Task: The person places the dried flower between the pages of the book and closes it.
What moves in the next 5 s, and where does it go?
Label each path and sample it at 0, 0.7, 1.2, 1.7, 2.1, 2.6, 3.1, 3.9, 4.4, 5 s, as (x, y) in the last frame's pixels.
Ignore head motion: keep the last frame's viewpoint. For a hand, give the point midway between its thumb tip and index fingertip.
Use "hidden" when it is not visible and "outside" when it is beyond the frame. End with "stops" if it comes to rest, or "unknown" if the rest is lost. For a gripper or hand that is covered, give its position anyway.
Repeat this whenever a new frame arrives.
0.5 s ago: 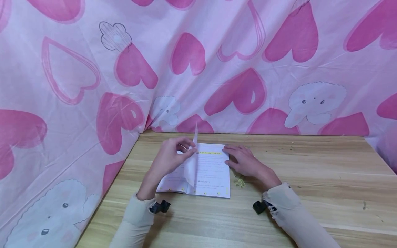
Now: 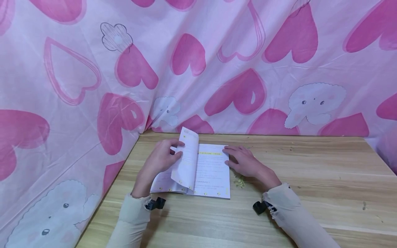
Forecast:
branched dried flower sprig: (239, 182) (239, 182) (239, 182) (239, 182) (239, 182) (239, 182) (239, 182) (239, 180) (237, 177) (237, 171)
left hand: (182, 150) (165, 156) (173, 161) (188, 157) (191, 160) (191, 160) unknown
right hand: (225, 157) (225, 157) (225, 157) (225, 157) (225, 157) (233, 157) (243, 170) (247, 176) (248, 175) (249, 170)

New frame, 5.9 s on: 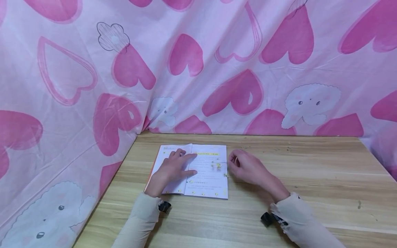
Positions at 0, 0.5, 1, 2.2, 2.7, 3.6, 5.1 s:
branched dried flower sprig: (218, 165) (217, 160) (206, 160) (206, 162) (206, 162) (206, 162) hidden
left hand: (196, 165) (196, 164) (196, 165) (197, 165) (207, 172) (228, 183) (209, 163)
right hand: (231, 164) (231, 159) (217, 161) (224, 153) stops

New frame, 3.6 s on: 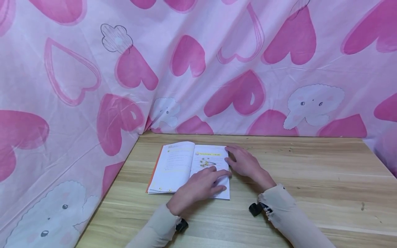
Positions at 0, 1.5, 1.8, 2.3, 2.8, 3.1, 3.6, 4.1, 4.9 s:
left hand: (230, 183) (211, 163) (204, 154) (194, 148) (176, 149) (168, 153) (173, 159) (181, 159) (191, 159)

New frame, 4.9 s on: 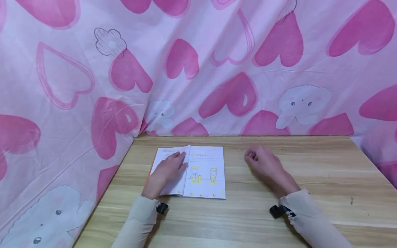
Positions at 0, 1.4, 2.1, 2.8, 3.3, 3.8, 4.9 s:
single-stem dried flower: hidden (251, 172) (250, 172) (236, 163) (216, 160) (201, 158) (203, 164)
right hand: (248, 159) (262, 179) (260, 179) (244, 169) (225, 165) (210, 163) (223, 154)

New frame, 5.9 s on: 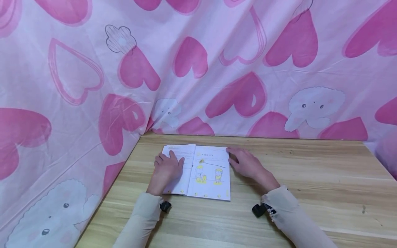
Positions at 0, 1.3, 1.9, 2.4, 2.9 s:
orange-covered book: (192, 172) (195, 170) (203, 171) (208, 172) (209, 171)
left hand: (175, 157) (181, 149) (192, 148) (216, 161) (227, 169)

